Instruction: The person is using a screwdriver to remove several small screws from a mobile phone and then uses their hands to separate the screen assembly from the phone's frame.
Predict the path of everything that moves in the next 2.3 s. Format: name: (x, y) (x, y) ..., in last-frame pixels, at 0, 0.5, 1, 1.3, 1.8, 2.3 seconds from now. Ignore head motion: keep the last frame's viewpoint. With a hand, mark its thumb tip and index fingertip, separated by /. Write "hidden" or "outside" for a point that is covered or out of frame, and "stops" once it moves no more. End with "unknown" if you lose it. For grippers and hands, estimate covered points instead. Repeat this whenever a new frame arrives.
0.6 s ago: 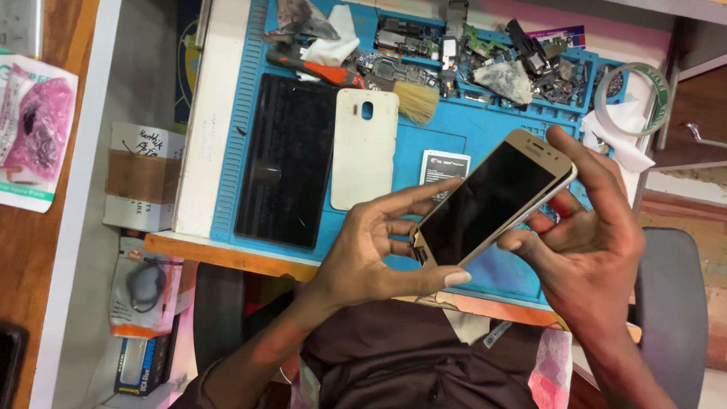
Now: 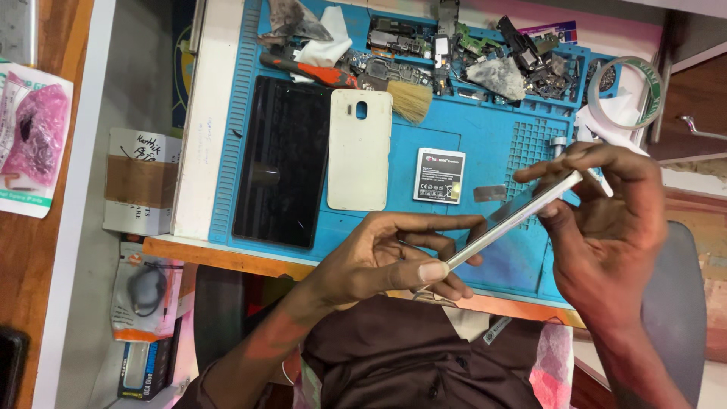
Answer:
gold smartphone with black screen: (505, 227) (485, 205) (468, 194) (463, 190) stops
left hand: (433, 270)/(473, 219) (452, 281)/(443, 174) (440, 264)/(420, 167) (441, 257)/(407, 174) (431, 247)/(394, 176) (433, 252)/(401, 179)
right hand: (537, 196)/(577, 163) (539, 200)/(566, 159) (542, 188)/(541, 142) (535, 186)/(544, 141) stops

